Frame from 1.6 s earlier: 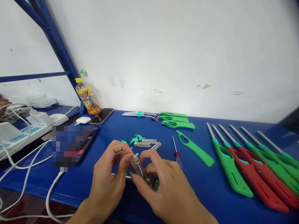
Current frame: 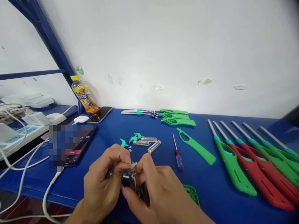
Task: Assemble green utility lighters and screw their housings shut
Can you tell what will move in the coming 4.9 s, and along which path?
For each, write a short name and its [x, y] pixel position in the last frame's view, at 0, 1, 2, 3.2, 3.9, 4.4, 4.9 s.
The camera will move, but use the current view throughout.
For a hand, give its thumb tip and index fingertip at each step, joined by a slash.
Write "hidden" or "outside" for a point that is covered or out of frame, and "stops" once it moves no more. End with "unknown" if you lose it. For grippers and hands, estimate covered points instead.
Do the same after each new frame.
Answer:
clear plastic fuel tank: [134, 178] [178, 175] [174, 185] stops
left hand: [128, 160]/[128, 166] [134, 174]/[142, 174] [141, 180]/[147, 185] [141, 175]/[145, 184] [138, 176]/[143, 184] [135, 178]/[143, 187] [134, 184]/[150, 189]
right hand: [129, 188]/[130, 178] [173, 195]/[174, 186] [180, 204]/[177, 194] [178, 201]/[177, 193] stops

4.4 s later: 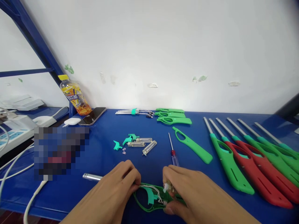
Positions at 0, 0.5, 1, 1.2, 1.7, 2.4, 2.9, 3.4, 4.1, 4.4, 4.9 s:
clear plastic fuel tank: [171, 188] [171, 188] [170, 188] [170, 188] [172, 188] [171, 190] [166, 190] [162, 191] [159, 190] [162, 185] [161, 185]
open green lighter housing with metal nozzle: [147, 192] [147, 191] [147, 191] [147, 192] [146, 192] [146, 192] [146, 191] [145, 189] [142, 184] stops
left hand: [129, 183]/[138, 192] [128, 190]/[145, 195] [134, 182]/[139, 190] [132, 181]/[138, 190] [130, 182]/[138, 191] [128, 183]/[139, 190] [129, 182]/[139, 191] [123, 185]/[138, 189] [121, 180]/[135, 185] [120, 179]/[135, 186] [117, 185]/[137, 184]
right hand: [176, 206]/[175, 199] [176, 205]/[174, 197] [177, 206]/[175, 199] [175, 204]/[174, 197] [173, 204]/[176, 200] [169, 191]/[171, 201] [169, 187]/[169, 198] [170, 184]/[164, 194] [169, 183]/[158, 188] [174, 180]/[164, 186] [170, 178]/[163, 187]

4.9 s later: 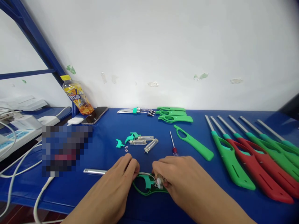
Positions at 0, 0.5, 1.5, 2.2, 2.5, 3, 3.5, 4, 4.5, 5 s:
clear plastic fuel tank: [162, 181] [162, 181] [172, 181] [167, 177] [166, 173] [165, 176] [162, 175] [161, 174] [164, 172] [180, 174]
left hand: [120, 181]/[139, 180] [118, 181]/[137, 178] [121, 180]/[139, 179] [134, 177]/[141, 181] [141, 182]/[142, 178] [142, 181]/[141, 179] [142, 180]/[142, 178] [143, 182]/[142, 179] [145, 180]/[142, 180] [147, 179]/[142, 178]
right hand: [171, 174]/[164, 183] [171, 173]/[163, 183] [165, 180]/[171, 188] [169, 174]/[168, 184] [173, 170]/[166, 179] [168, 174]/[165, 185] [168, 171]/[163, 181] [170, 171]/[160, 179] [162, 167]/[162, 179] [166, 183]/[176, 185]

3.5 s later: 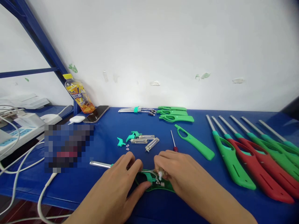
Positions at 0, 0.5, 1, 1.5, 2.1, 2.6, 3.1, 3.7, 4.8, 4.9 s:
clear plastic fuel tank: [163, 174] [162, 172] [165, 170] [181, 173] [176, 173] [176, 172] [174, 172] [175, 172] [170, 159] [169, 159]
left hand: [143, 178]/[144, 176] [144, 179]/[143, 177] [146, 177]/[143, 177] [148, 177]/[144, 176] [148, 177]/[143, 175] [147, 178]/[148, 174] [148, 177]/[153, 169] [147, 172]/[151, 173] [146, 167]/[156, 165] [146, 166]/[157, 162]
right hand: [170, 169]/[164, 179] [171, 169]/[162, 177] [163, 166]/[163, 177] [167, 181]/[177, 183] [163, 181]/[178, 184] [163, 179]/[177, 183] [170, 169]/[168, 180] [165, 166]/[173, 178] [164, 160]/[156, 155] [163, 160]/[156, 156]

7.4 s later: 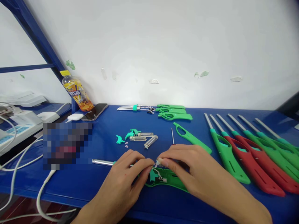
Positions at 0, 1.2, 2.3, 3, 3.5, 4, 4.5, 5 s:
clear plastic fuel tank: [166, 164] [166, 166] [172, 164] [170, 167] [170, 168] [171, 170] [170, 164] [169, 166]
left hand: [148, 164]/[157, 164] [149, 164]/[156, 166] [148, 166]/[155, 168] [147, 166]/[154, 170] [147, 167]/[155, 170] [148, 167]/[156, 171] [147, 164]/[154, 164] [147, 166]/[154, 169]
right hand: [162, 159]/[156, 168] [161, 161]/[160, 177] [163, 170]/[162, 168] [160, 169]/[161, 169] [160, 170]/[160, 171] [160, 173]/[160, 173] [159, 161]/[160, 170] [160, 168]/[157, 167]

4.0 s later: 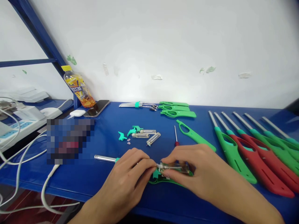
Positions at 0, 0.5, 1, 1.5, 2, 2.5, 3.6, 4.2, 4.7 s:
clear plastic fuel tank: [174, 167] [174, 162] [173, 164] [172, 165] [175, 160] [173, 162] [173, 163] stops
left hand: [151, 164]/[159, 168] [149, 161]/[157, 162] [150, 163]/[157, 166] [149, 164]/[157, 167] [150, 162]/[157, 164] [150, 162]/[156, 166] [151, 162]/[157, 166] [150, 163]/[157, 167] [151, 164]/[158, 168]
right hand: [163, 170]/[162, 170] [163, 158]/[163, 168] [163, 165]/[160, 165] [161, 168]/[158, 165] [168, 162]/[163, 160] [165, 161]/[160, 165] [165, 161]/[159, 165] stops

